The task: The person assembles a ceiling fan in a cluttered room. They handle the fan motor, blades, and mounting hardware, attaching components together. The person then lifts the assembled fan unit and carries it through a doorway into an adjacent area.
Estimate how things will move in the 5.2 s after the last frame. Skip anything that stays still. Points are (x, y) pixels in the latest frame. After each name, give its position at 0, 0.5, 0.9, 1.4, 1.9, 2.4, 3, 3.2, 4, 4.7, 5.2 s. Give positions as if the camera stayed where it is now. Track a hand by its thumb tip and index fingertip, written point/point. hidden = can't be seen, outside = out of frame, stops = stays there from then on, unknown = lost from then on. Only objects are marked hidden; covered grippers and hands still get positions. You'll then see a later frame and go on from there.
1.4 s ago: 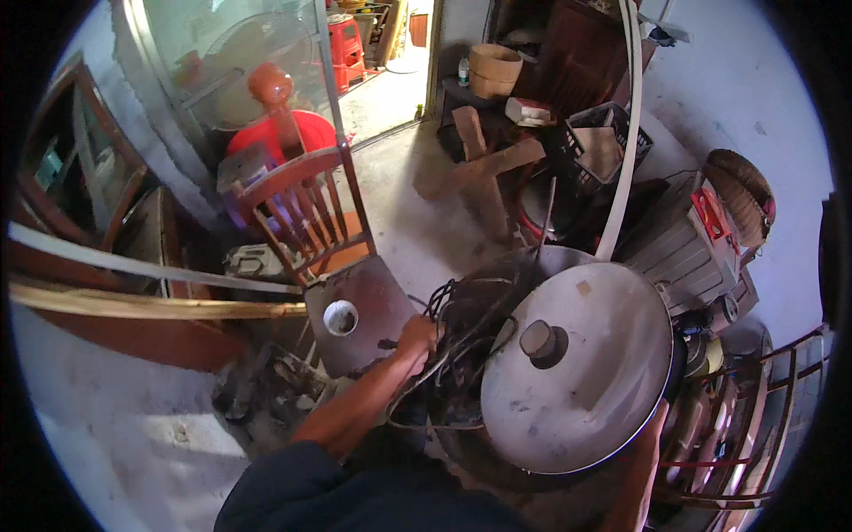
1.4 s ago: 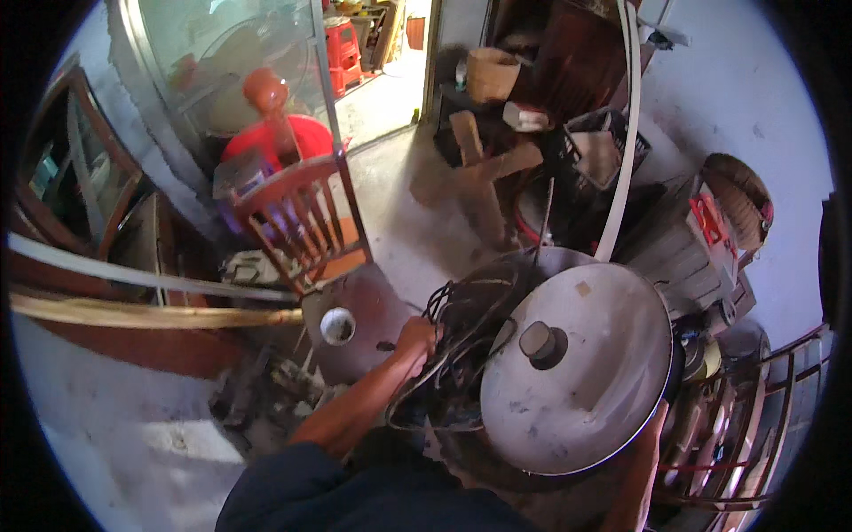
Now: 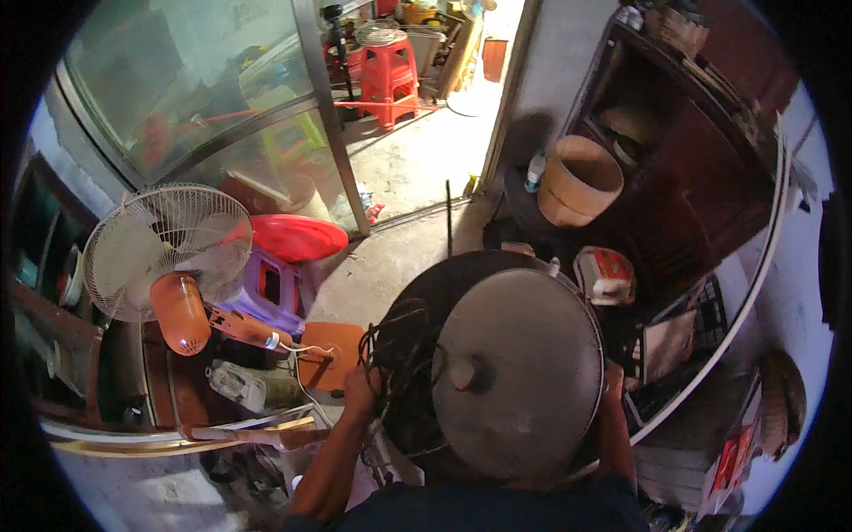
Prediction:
large dark metal wok: (479, 362) (481, 292) (460, 212) (440, 131) (433, 77) (456, 65) (482, 61) (484, 61) (509, 66) (553, 65) (583, 63)
round metal lid with knob: (516, 375) (518, 293) (493, 213) (452, 131) (438, 76) (467, 67) (483, 64) (485, 64) (516, 68) (553, 66) (585, 64)
tangled black power cord: (397, 362) (404, 295) (396, 222) (383, 136) (386, 76) (422, 63) (452, 50) (456, 50) (486, 54) (527, 54) (560, 51)
left hand: (379, 369)/(382, 376) (394, 294)/(395, 305) (389, 210)/(380, 221) (371, 133)/(368, 141) (379, 77)/(377, 82) (413, 58)/(411, 61) (447, 45)/(444, 47) (454, 45)/(453, 48) (481, 49)/(478, 51) (523, 49)/(521, 50) (554, 46)/(553, 48)
right hand: (597, 362)/(595, 368) (598, 300)/(600, 306) (568, 220)/(568, 226) (513, 133)/(518, 139) (489, 79)/(487, 82) (503, 73)/(503, 78) (513, 81)/(510, 84) (514, 80)/(512, 85) (542, 84)/(542, 89) (581, 81)/(580, 83) (606, 77)/(606, 79)

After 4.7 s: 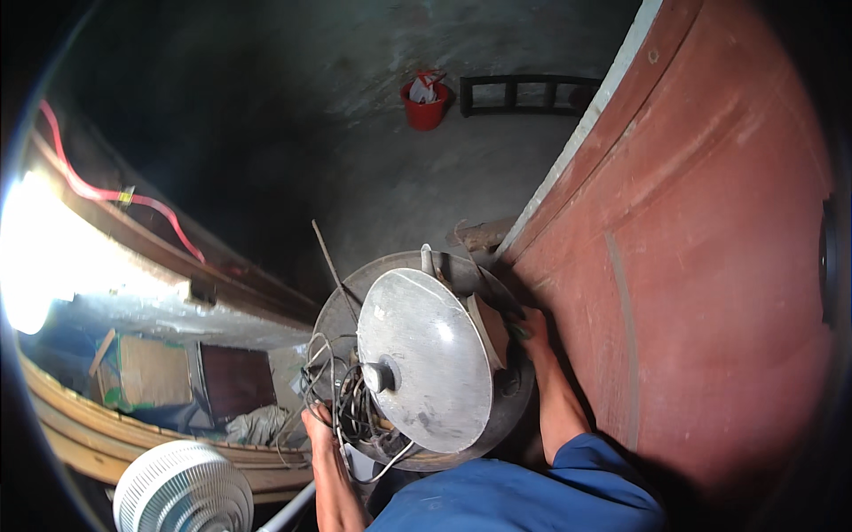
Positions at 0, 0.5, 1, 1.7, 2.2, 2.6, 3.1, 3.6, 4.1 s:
large dark metal wok: (423, 359) (407, 226) (432, 238) (562, 154) (654, 138) (696, 141) (722, 137) (734, 145) (738, 151)
round metal lid with knob: (425, 359) (415, 226) (427, 245) (569, 160) (656, 141) (705, 148) (731, 145) (739, 151) (744, 159)
tangled black power cord: (341, 395) (321, 263) (313, 287) (445, 134) (577, 102) (655, 104) (695, 106) (714, 117) (724, 126)
left hand: (318, 400)/(329, 410) (302, 279)/(308, 286) (302, 307)/(303, 316) (429, 134)/(425, 147) (569, 96)/(563, 103) (641, 90)/(641, 97) (691, 93)/(687, 98) (710, 106)/(708, 109) (723, 119)/(719, 122)
right hand: (508, 314)/(508, 318) (502, 210)/(499, 210) (534, 196)/(541, 206) (659, 184)/(658, 190) (715, 178)/(713, 183) (740, 191)/(739, 199) (754, 182)/(752, 190) (756, 183)/(755, 191) (758, 191)/(757, 198)

